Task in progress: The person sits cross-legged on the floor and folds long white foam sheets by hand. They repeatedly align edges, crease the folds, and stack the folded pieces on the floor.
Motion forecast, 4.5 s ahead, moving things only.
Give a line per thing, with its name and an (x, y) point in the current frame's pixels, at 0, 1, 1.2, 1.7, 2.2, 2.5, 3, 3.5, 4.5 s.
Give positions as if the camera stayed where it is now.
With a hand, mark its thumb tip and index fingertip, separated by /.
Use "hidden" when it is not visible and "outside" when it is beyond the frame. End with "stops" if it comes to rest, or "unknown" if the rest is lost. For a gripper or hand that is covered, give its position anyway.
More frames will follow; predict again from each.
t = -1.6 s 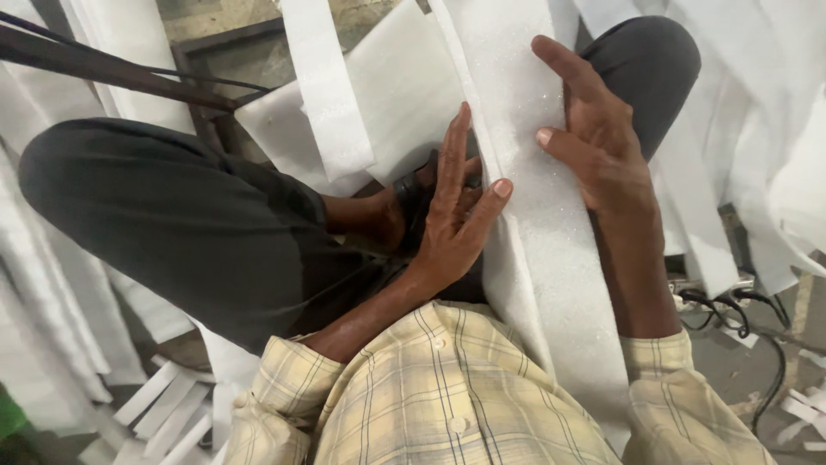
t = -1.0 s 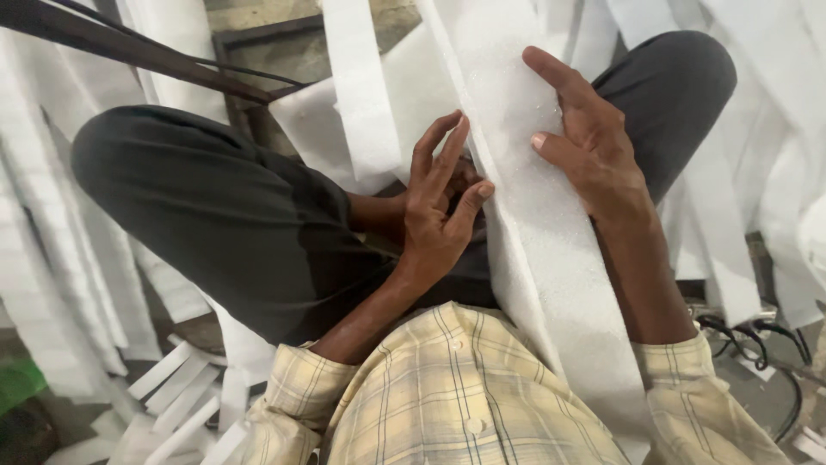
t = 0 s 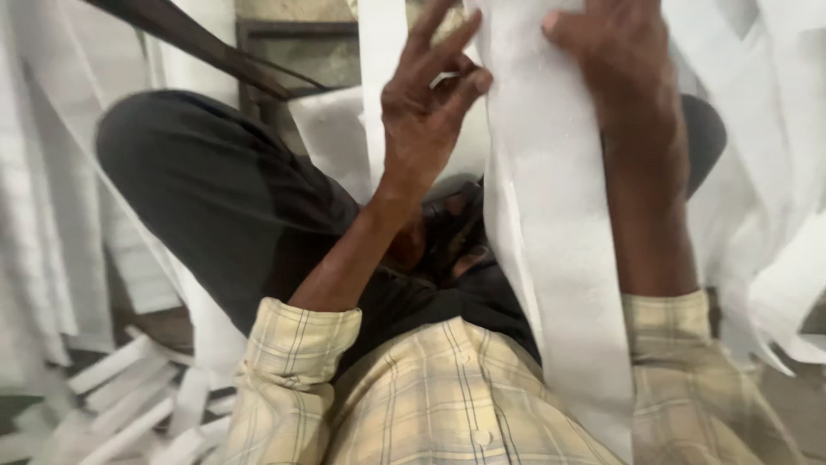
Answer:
bundle of long white foam strips: (549, 174) (593, 242) (591, 245) (593, 251) (602, 233) (605, 226) (640, 203) (712, 237) (704, 216)
left hand: (491, 80)/(474, 28) (567, 186)/(570, 117) (566, 190)/(565, 123) (557, 192)/(562, 135) (574, 198)/(573, 135) (574, 196)/(574, 133) (609, 128)/(587, 78) (709, 148)/(676, 103) (654, 203)/(610, 110)
right hand: (557, 50)/outside (641, 113)/(638, 56) (635, 124)/(632, 63) (641, 127)/(625, 76) (647, 118)/(625, 82) (629, 129)/(654, 72) (622, 287)/(657, 236) (664, 390)/(706, 333) (755, 181)/(778, 199)

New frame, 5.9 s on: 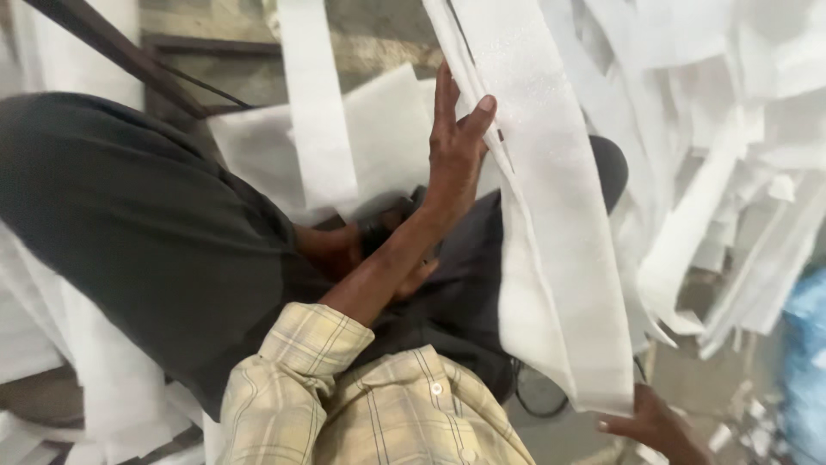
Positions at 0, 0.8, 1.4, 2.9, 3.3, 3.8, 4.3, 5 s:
bundle of long white foam strips: (549, 174) (692, 235) (548, 300) (551, 280) (510, 267) (490, 203) (485, 246) (530, 221)
left hand: (491, 105)/(443, 60) (650, 295)/(620, 180) (532, 308)/(495, 216) (514, 179)/(478, 118) (445, 173)/(408, 111) (388, 110)/(359, 28) (429, 162)/(389, 102) (496, 169)/(454, 124)
right hand: (603, 420)/(600, 381) (616, 417)/(616, 398) (562, 185)/(571, 126) (558, 114)/(571, 72) (475, 102)/(478, 67) (463, 5)/outside (449, 88)/(453, 58) (536, 241)/(537, 194)

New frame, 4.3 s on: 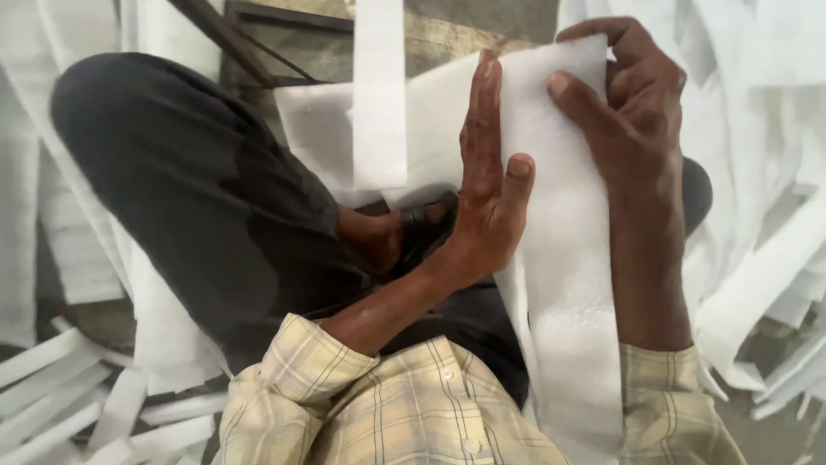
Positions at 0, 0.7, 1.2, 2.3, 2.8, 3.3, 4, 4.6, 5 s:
bundle of long white foam strips: (565, 265) (618, 242) (620, 269) (640, 248) (684, 248) (759, 343) (669, 286) (545, 273) (552, 269)
left hand: (520, 162)/(485, 87) (589, 177)/(552, 120) (595, 238)/(555, 161) (597, 163)/(579, 106) (693, 165)/(703, 104) (813, 156)/outside (656, 339)/(625, 237) (530, 227)/(486, 140) (532, 273)/(491, 182)
right hand: (556, 78)/(568, 43) (620, 265)/(631, 212) (641, 286)/(625, 234) (672, 240)/(695, 169) (608, 425)/(617, 391) outside (638, 377)/(655, 325) (560, 270)/(602, 179) (573, 192)/(617, 114)

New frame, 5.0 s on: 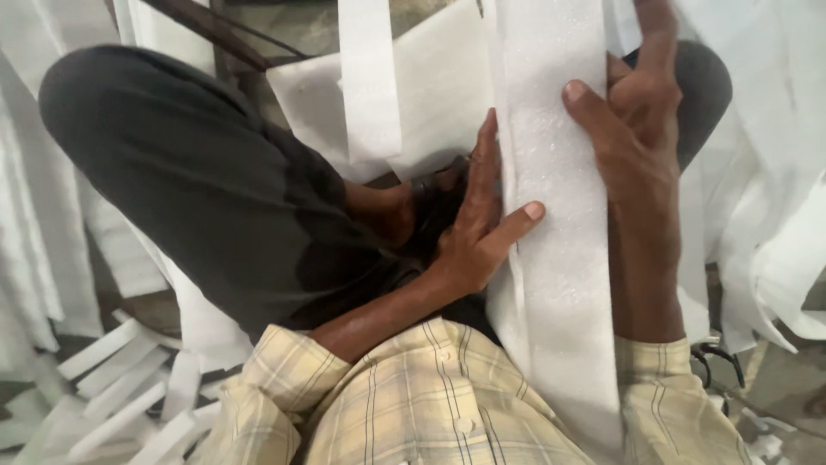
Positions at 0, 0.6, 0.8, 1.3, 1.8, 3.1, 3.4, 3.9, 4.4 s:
bundle of long white foam strips: (558, 200) (567, 200) (558, 192) (540, 171) (550, 140) (595, 209) (575, 204) (552, 195) (565, 156)
left hand: (538, 208)/(487, 113) (514, 158)/(472, 87) (520, 155)/(469, 79) (428, 128)/(442, 28) outside (525, 153)/(504, 78) (519, 155)/(491, 81) (505, 137)/(462, 61) (414, 26)/outside
right hand: (573, 106)/(624, 6) (577, 118)/(597, 32) (564, 113)/(588, 24) (547, 70)/outside outside (629, 252)/(613, 196) (597, 156)/(601, 74) (562, 139)/(573, 26) outside

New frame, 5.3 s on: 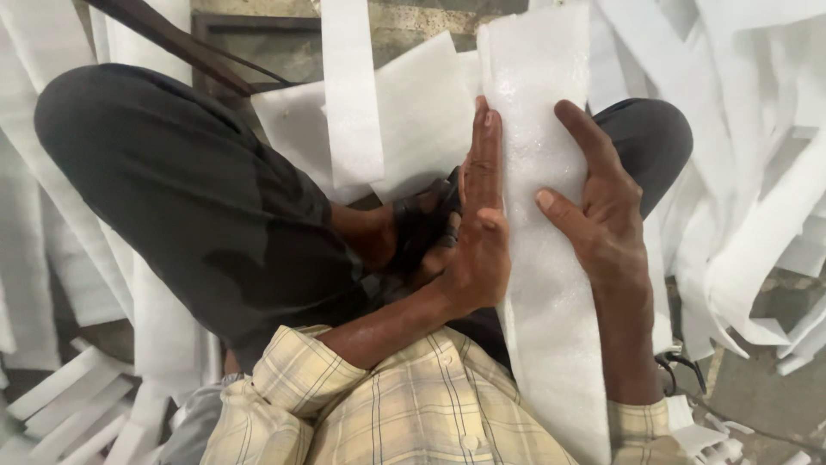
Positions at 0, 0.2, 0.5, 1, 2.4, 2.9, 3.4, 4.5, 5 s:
bundle of long white foam strips: (549, 258) (548, 270) (541, 270) (526, 215) (539, 195) (551, 178) (572, 157) (567, 147) (585, 148)
left hand: (489, 215)/(490, 128) (489, 227)/(488, 136) (479, 224)/(479, 134) (446, 101)/(381, 18) outside outside (449, 29)/(505, 17) (426, 1)/outside outside
right hand: (540, 198)/(566, 110) (538, 207)/(561, 122) (541, 196)/(552, 129) (503, 94)/(506, 14) (596, 284)/(617, 227) (622, 229)/(653, 170) (618, 200)/(673, 119) (621, 210)/(664, 139) (656, 263)/(686, 224)

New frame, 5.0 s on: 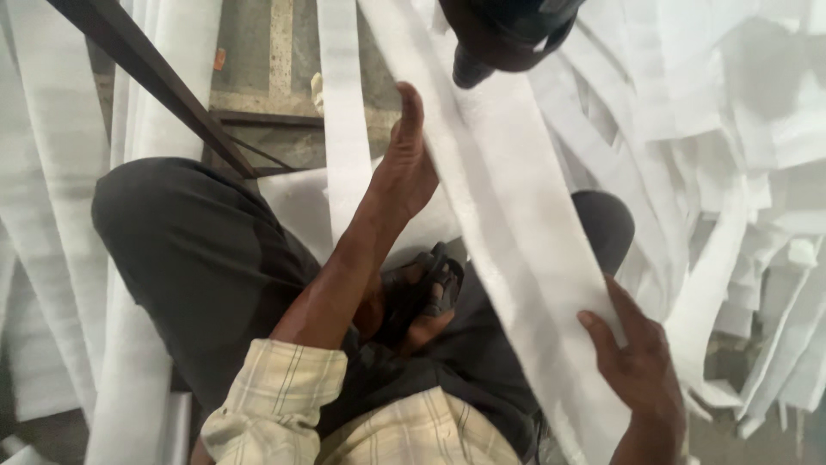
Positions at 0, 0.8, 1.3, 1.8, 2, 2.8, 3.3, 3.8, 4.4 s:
bundle of long white foam strips: (516, 226) (515, 236) (516, 235) (513, 225) (509, 218) (456, 118) (421, 55) (430, 35) (498, 182)
left hand: (401, 98)/(449, 91) (402, 65)/(436, 79) (405, 94)/(433, 100) (394, 88)/(420, 74) (410, 103)/(430, 114) (381, 87)/(392, 88) (364, 76)/(424, 65) (353, 77)/(419, 93) (444, 142)/(463, 149)
right hand: (589, 323)/(607, 289) (606, 407)/(608, 385) (602, 355)/(614, 323) (636, 421)/(650, 395) (610, 370)/(615, 336) (529, 208)/(533, 156) (500, 71)/(490, 42) (469, 109)/(455, 103) (594, 323)/(611, 272)

